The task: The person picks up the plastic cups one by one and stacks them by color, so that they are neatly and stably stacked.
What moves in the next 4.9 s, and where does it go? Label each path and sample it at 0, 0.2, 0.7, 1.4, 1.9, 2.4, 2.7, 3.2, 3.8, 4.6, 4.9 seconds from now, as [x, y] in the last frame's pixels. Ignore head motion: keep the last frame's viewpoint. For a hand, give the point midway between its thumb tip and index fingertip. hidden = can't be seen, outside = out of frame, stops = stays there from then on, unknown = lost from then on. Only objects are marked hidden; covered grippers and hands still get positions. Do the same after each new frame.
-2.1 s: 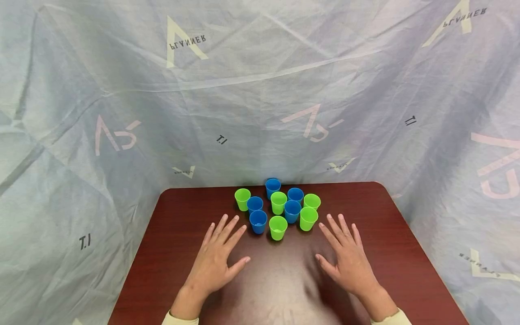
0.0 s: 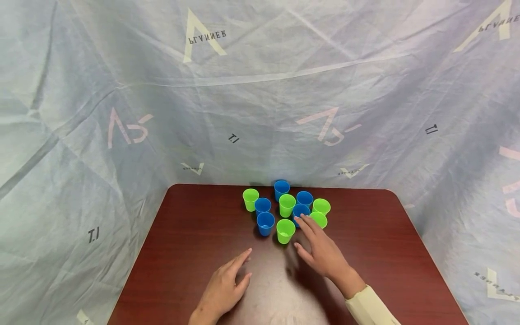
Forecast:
green plastic cup: [285, 231] [285, 231] [285, 231] [283, 232] [285, 233] [284, 235] [283, 237] [282, 256] [278, 266] [269, 277] [267, 279]
left hand: [251, 263] [250, 265] [249, 269] [253, 276] [253, 278] [253, 279] [254, 280] [257, 281] [261, 280] [266, 283] [266, 282]
right hand: [296, 232] [292, 231] [284, 228] [280, 228] [283, 229] [282, 233] [281, 235] [278, 244] [275, 250] [264, 271] [261, 279]

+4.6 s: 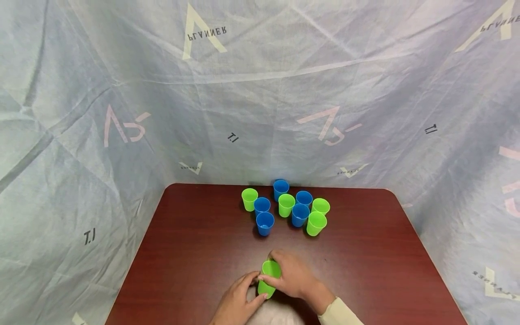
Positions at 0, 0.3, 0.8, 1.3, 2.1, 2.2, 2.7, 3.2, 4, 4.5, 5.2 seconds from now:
green plastic cup: [269, 278] [267, 280] [264, 285] [263, 289] stops
left hand: [266, 284] [266, 283] [268, 284] [267, 293] [266, 295] stops
right hand: [264, 272] [261, 280] [258, 290] [257, 296] [269, 287] [271, 283] [282, 266] [286, 256] [299, 237] [307, 226] [309, 222]

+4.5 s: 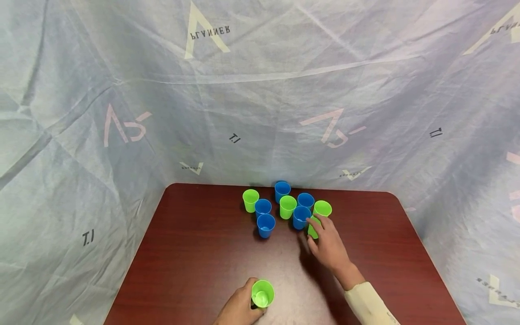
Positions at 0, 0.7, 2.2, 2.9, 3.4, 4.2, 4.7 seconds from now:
green plastic cup: [262, 294] [263, 295] [263, 296] [262, 296] [262, 293] [260, 287] [258, 281]
green plastic cup: [315, 227] [315, 227] [315, 229] [316, 232] [315, 234] [306, 236] [292, 241]
left hand: [264, 299] [266, 300] [268, 297] [269, 302] [268, 299] [266, 290] [263, 284]
right hand: [309, 229] [310, 225] [313, 227] [315, 231] [316, 235] [308, 246] [299, 255]

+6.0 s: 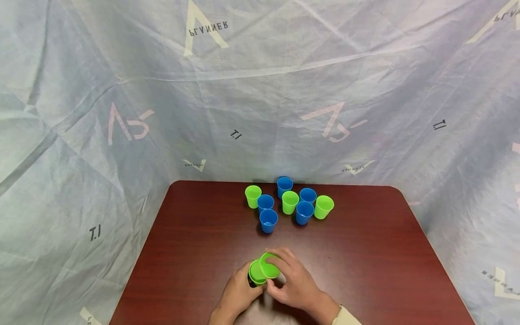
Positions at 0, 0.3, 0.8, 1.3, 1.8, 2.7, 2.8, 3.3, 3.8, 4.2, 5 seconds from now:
right hand: [267, 272] [260, 272] [257, 275] [269, 264] [290, 243] [304, 225] [303, 225] [309, 222] [316, 215] [316, 211] [318, 210]

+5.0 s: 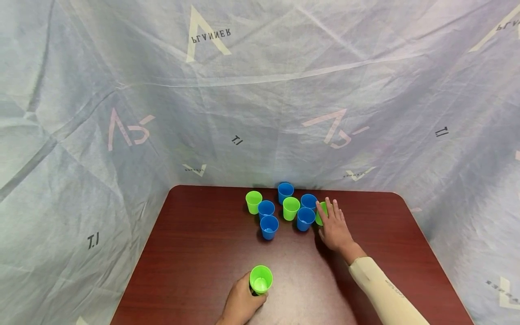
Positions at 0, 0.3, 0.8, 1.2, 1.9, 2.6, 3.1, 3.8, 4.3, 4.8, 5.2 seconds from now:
green plastic cup: [323, 213] [323, 213] [323, 216] [324, 217] [329, 217] [331, 223] [321, 227] [303, 237] [290, 249] [280, 262] [277, 269]
right hand: [320, 216] [321, 214] [323, 214] [324, 217] [327, 223] [331, 234] [321, 237] [306, 243] [294, 248] [281, 259] [274, 265]

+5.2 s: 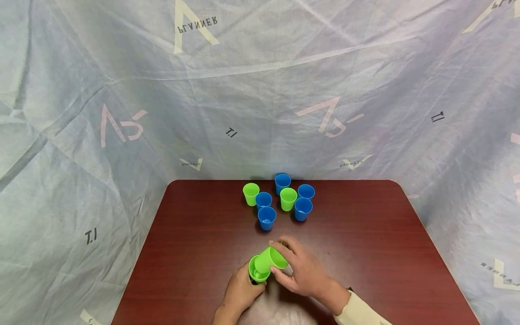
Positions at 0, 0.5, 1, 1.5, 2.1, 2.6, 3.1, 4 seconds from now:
green plastic cup: [271, 259] [266, 265] [260, 268] stops
right hand: [270, 256] [261, 262] [254, 268] [252, 271] [252, 269] [255, 264] [260, 260] [267, 246]

